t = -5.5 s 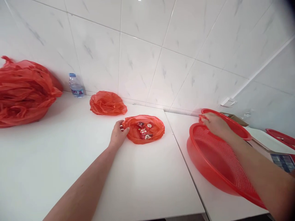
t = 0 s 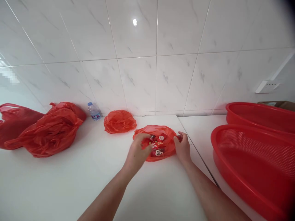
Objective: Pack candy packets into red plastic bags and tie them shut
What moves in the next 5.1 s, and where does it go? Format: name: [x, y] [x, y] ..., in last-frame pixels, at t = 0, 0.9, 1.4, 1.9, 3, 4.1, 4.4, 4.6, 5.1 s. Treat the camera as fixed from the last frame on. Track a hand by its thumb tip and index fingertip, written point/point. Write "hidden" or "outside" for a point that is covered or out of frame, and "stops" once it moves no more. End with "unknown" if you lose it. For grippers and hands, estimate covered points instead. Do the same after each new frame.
red plastic bag: [158, 142] [156, 147] [157, 147] [157, 149] [159, 148] [160, 151] [162, 147] [159, 145] [160, 141]
left hand: [151, 146]/[150, 138] [136, 144]/[136, 142] [132, 145]/[134, 145] [132, 146]/[135, 145] [120, 103]/[119, 104] [131, 159]/[131, 137] unknown
right hand: [175, 137]/[178, 133] [179, 145]/[182, 140] [183, 147]/[187, 148] [180, 140]/[186, 137] [213, 100]/[213, 107] [174, 140]/[178, 127] [170, 133]/[167, 133] [178, 128]/[171, 129] [173, 129]/[168, 129]

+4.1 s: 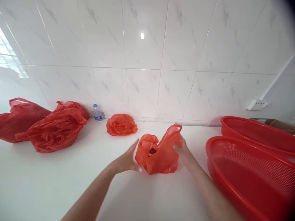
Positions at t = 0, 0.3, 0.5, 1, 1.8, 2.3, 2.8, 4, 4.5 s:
red plastic bag: [159, 155] [161, 150] [158, 149] [160, 145] [160, 151] [157, 149] [150, 146] [148, 158] [148, 157]
right hand: [172, 145]/[176, 134] [169, 138]/[166, 138] [176, 135]/[170, 135] [172, 135]/[167, 135] [163, 144]/[162, 141] [173, 139]/[168, 139] [154, 134]/[154, 136] [155, 136]/[148, 141] unknown

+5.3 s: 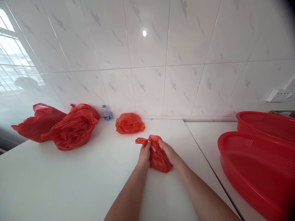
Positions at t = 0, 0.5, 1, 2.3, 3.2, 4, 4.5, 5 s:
red plastic bag: [158, 157] [159, 157] [159, 159] [161, 148] outside hidden hidden hidden
red plastic bag: [130, 123] [130, 123] [130, 123] [130, 123] [130, 123] [130, 123] [130, 124] [152, 132]
left hand: [151, 141]/[152, 147] [158, 144]/[156, 139] [158, 147]/[154, 145] [156, 146]/[147, 134] outside unknown
right hand: [158, 141]/[154, 146] [156, 146]/[155, 140] [159, 148]/[157, 146] [168, 138]/[165, 138] [159, 148]/[158, 146] [157, 148]/[155, 147] [157, 149]/[155, 149] [155, 145]/[149, 142]

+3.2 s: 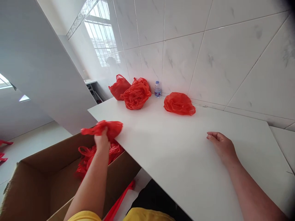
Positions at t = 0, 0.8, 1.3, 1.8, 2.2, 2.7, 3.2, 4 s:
red plastic bag: [179, 104] [179, 104] [180, 103] [205, 119] [208, 121] [224, 135] [218, 130] [217, 141]
flat red plastic bag: hidden hidden hidden hidden hidden [179, 110] [173, 108] [183, 106]
right hand: [210, 137]/[208, 134] [207, 136]/[203, 133] [206, 137]/[203, 136] [206, 131]/[199, 125] [231, 132]/[231, 134] [254, 137]/[261, 146] [262, 135]/[262, 138] [254, 147]/[241, 141]

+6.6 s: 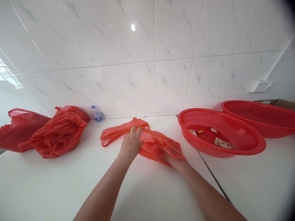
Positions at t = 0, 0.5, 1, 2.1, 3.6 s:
red plastic colander basket: [219, 133] [219, 133] [219, 133] [218, 131] [251, 145]
assorted candy packets: [212, 136] [212, 136] [212, 136] [212, 136] [216, 157]
left hand: [140, 141]/[141, 133] [145, 153]/[152, 139] [146, 151]/[150, 145] [159, 159]/[161, 149] [199, 165]/[196, 156]

